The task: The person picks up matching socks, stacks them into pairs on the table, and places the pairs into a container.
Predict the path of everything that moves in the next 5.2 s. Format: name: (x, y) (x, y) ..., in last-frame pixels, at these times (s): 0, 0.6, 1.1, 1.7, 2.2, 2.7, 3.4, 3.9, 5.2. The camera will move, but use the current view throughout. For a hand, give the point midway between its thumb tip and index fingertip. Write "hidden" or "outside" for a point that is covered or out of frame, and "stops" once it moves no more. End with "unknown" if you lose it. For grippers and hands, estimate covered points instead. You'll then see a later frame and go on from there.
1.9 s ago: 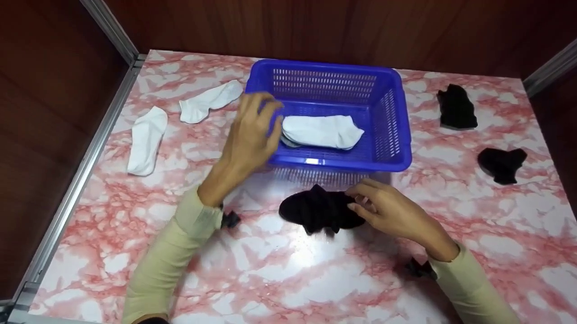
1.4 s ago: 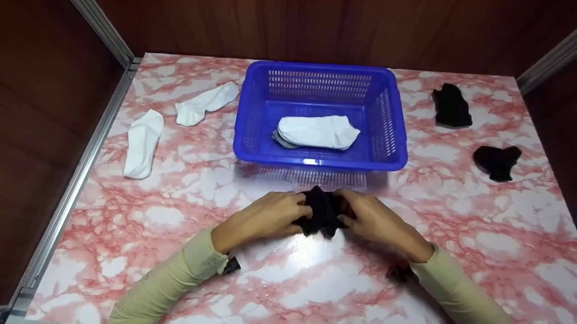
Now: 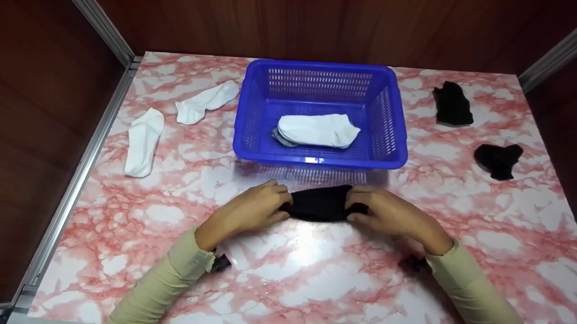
pair of black socks: (321, 203) (330, 197) (320, 206) (321, 207) (320, 204) (322, 201) (329, 172) (328, 140) (317, 128)
left hand: (292, 208) (300, 186) (292, 194) (300, 195) (293, 196) (290, 184) (295, 154) (299, 128) (291, 118)
right hand: (352, 212) (373, 179) (355, 191) (354, 195) (357, 194) (360, 190) (371, 164) (365, 131) (348, 120)

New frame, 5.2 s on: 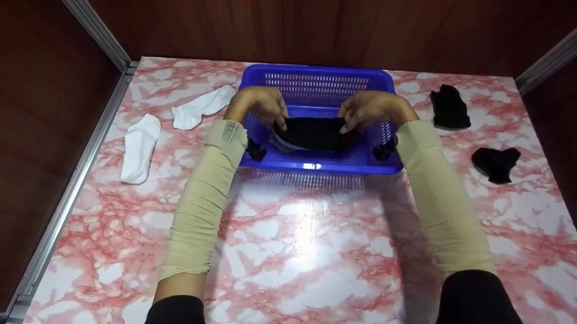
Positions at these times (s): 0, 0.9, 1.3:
right hand: (345, 125) (345, 128) (348, 113)

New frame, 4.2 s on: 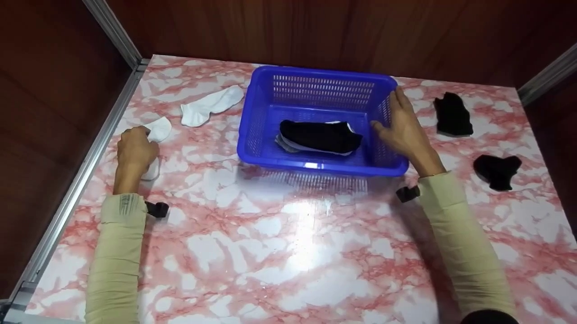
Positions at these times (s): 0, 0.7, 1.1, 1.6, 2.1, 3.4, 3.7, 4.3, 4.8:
white ankle sock: (155, 140) (178, 158) (221, 191) (281, 218) (289, 228) (292, 227) (298, 230) (304, 221) (309, 210)
left hand: (155, 134) (187, 140) (234, 170) (291, 201) (301, 207) (312, 191) (307, 189) (295, 187) (288, 197)
right hand: (389, 103) (388, 103) (388, 102) (389, 102) (388, 100) (311, 245) (324, 235) (331, 220) (344, 219)

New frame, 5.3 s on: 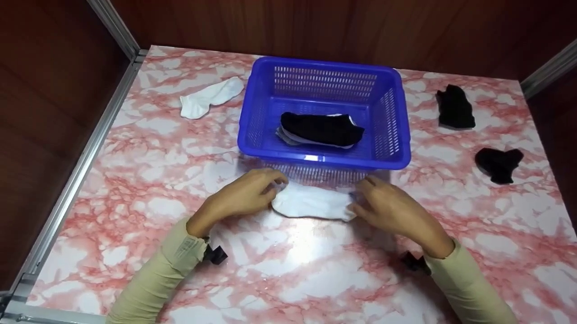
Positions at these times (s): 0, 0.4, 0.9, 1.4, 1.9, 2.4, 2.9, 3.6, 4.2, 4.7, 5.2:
left hand: (287, 185) (297, 188) (294, 187) (289, 191) (291, 190) (292, 195) (291, 181) (269, 143) (239, 101) (220, 82) (217, 84)
right hand: (358, 202) (355, 206) (351, 187) (354, 201) (350, 204) (354, 197) (375, 176) (398, 124) (393, 109) (388, 102) (388, 102)

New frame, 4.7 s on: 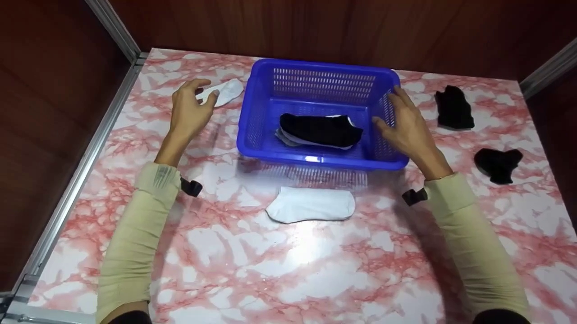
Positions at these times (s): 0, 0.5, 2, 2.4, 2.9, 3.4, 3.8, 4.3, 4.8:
white ankle sock: (216, 95) (218, 93) (218, 104) (218, 100) (217, 94) (251, 109) (284, 146) (316, 200) (306, 207)
left hand: (220, 84) (217, 86) (217, 103) (217, 100) (218, 97) (246, 114) (274, 148) (311, 194) (293, 184)
right hand: (387, 103) (387, 103) (384, 108) (386, 107) (386, 107) (386, 107) (387, 101) (374, 144) (345, 202)

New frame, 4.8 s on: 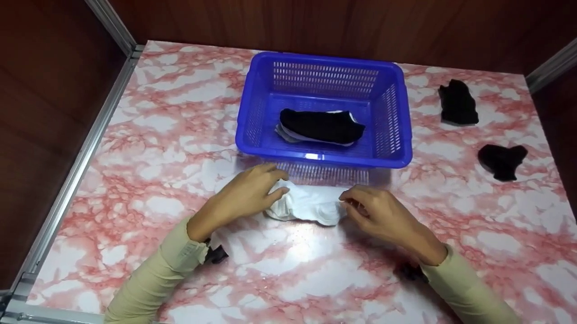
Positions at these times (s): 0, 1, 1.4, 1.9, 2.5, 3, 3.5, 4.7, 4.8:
white ankle sock: (307, 205) (311, 189) (311, 198) (312, 201) (315, 201) (314, 195) (311, 198) (324, 148) (325, 141)
left hand: (293, 181) (283, 173) (285, 183) (289, 189) (292, 192) (289, 183) (285, 183) (301, 133) (302, 126)
right hand: (346, 200) (349, 185) (351, 191) (352, 197) (350, 193) (354, 190) (355, 191) (370, 140) (370, 135)

